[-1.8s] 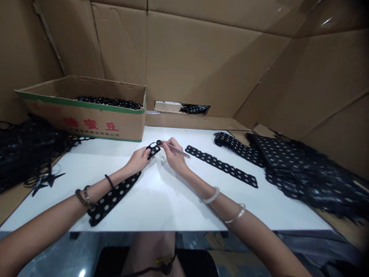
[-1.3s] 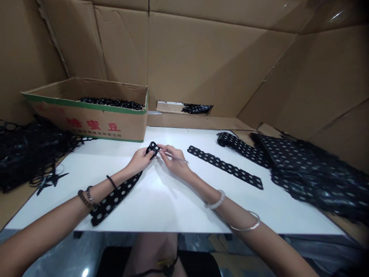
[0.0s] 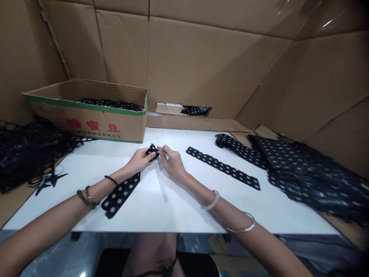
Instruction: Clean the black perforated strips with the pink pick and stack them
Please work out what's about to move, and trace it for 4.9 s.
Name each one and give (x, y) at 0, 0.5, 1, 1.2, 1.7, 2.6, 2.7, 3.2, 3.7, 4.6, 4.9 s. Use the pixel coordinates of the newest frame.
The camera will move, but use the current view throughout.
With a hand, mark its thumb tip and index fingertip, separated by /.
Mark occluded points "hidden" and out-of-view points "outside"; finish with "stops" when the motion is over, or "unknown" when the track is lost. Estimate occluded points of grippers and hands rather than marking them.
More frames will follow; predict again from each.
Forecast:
black perforated strip: (131, 181) (131, 180) (130, 182) (129, 183) (131, 180) (130, 186) (130, 186) (132, 193) (131, 186) (128, 191) (130, 189)
pink pick: (165, 155) (183, 146) (172, 154) (167, 155) (192, 140) (168, 166) (167, 167) (161, 168) (182, 151) (169, 161) (181, 151)
left hand: (158, 151)/(156, 155) (157, 152)/(156, 155) (158, 154)/(157, 158) (158, 154)/(157, 158) (154, 149)/(154, 155) (153, 155)/(154, 161) (153, 154)/(154, 161) (154, 157)/(153, 164) (154, 154)/(154, 160) (157, 157)/(154, 164) (156, 156)/(153, 163)
right hand: (160, 152)/(161, 156) (167, 145)/(170, 150) (161, 152)/(161, 156) (161, 152)/(160, 156) (174, 139)/(176, 144) (157, 159)/(155, 158) (157, 159)/(155, 158) (154, 160)/(152, 162) (165, 147)/(169, 151) (160, 160)/(160, 161) (170, 147)/(171, 149)

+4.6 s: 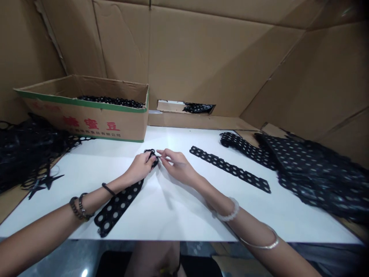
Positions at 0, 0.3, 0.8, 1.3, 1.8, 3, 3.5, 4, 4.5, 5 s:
black perforated strip: (128, 194) (130, 192) (128, 192) (128, 194) (133, 186) (135, 188) (133, 187) (138, 184) (136, 181) (137, 186)
pink pick: (171, 161) (185, 150) (175, 159) (166, 163) (185, 150) (166, 157) (176, 156) (167, 156) (179, 157) (169, 163)
right hand: (162, 160)/(162, 162) (172, 146)/(174, 149) (162, 157)/(163, 160) (158, 160)/(156, 162) (171, 144)/(173, 150) (161, 152)/(159, 156) (161, 154)/(162, 159) (161, 154)/(157, 155) (163, 151)/(165, 155) (157, 156)/(157, 162)

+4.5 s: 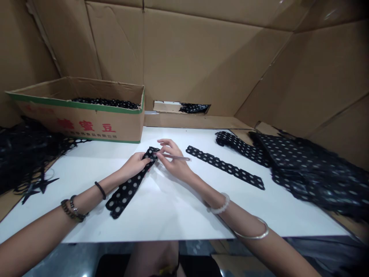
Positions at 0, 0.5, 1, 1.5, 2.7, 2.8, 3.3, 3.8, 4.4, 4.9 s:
black perforated strip: (133, 182) (134, 187) (135, 182) (133, 184) (136, 178) (136, 179) (138, 178) (138, 177) (139, 176) (143, 172)
pink pick: (175, 157) (166, 164) (178, 152) (173, 156) (172, 158) (170, 160) (164, 155) (176, 154) (167, 164) (174, 155)
right hand: (159, 152)/(161, 156) (154, 157)/(154, 163) (162, 148)/(164, 154) (157, 154)/(159, 160) (156, 154)/(158, 159) (155, 156)/(156, 161) (159, 151)/(154, 151) (159, 153)/(163, 159) (155, 157)/(156, 163) (165, 149)/(162, 152)

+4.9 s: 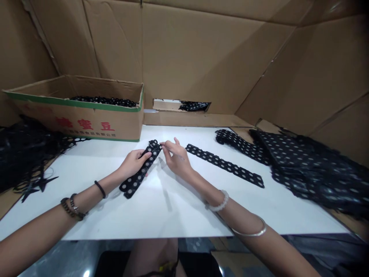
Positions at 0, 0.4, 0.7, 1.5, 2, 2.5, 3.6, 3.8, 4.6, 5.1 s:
black perforated strip: (141, 171) (141, 173) (141, 174) (142, 171) (143, 167) (143, 168) (142, 168) (143, 168) (151, 151) (144, 158)
pink pick: (172, 154) (173, 156) (170, 159) (167, 162) (184, 146) (178, 152) (174, 162) (186, 146) (177, 121) (115, 92)
left hand: (153, 152)/(149, 159) (153, 157)/(153, 160) (154, 157)/(153, 162) (153, 156)/(150, 163) (152, 156)/(148, 164) (151, 155)/(149, 162) (151, 153)/(149, 160) (150, 157)/(149, 161) (145, 158)/(146, 153) (190, 154)/(210, 153)
right hand: (163, 148)/(160, 151) (155, 154)/(157, 159) (154, 155)/(156, 160) (156, 154)/(149, 150) (171, 142)/(165, 140) (159, 152)/(165, 160) (163, 148)/(162, 152) (172, 140)/(172, 148) (174, 123)/(176, 123) (118, 98)/(125, 90)

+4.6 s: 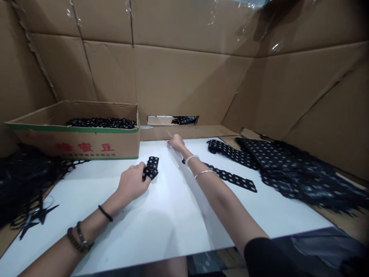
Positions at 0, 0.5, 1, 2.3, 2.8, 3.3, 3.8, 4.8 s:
black perforated strip: (151, 168) (146, 176) (139, 187) (143, 188) (147, 190) (145, 184) (144, 189) (146, 187)
pink pick: (171, 136) (115, 117) hidden (167, 191) (161, 199) (177, 193) (173, 194) (175, 197)
left hand: (146, 176)/(146, 170) (188, 171)/(205, 168) (159, 166)/(162, 152) (155, 186)/(149, 189) (149, 183)/(147, 191) (151, 179)/(146, 186) (152, 180)/(146, 186) (149, 175)/(148, 179)
right hand: (169, 138)/(171, 138) (118, 122)/(123, 114) unknown

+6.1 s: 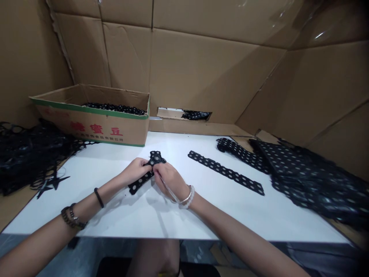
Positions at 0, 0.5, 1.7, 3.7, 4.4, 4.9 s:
black perforated strip: (148, 172) (156, 162) stops
pink pick: (168, 189) (168, 183) (175, 184) (171, 180) (191, 165) (169, 176)
right hand: (157, 172)/(153, 174) (159, 169)/(156, 171) (163, 169)/(160, 172) (160, 169)/(158, 170) (181, 156)/(179, 156) (158, 167)/(156, 168)

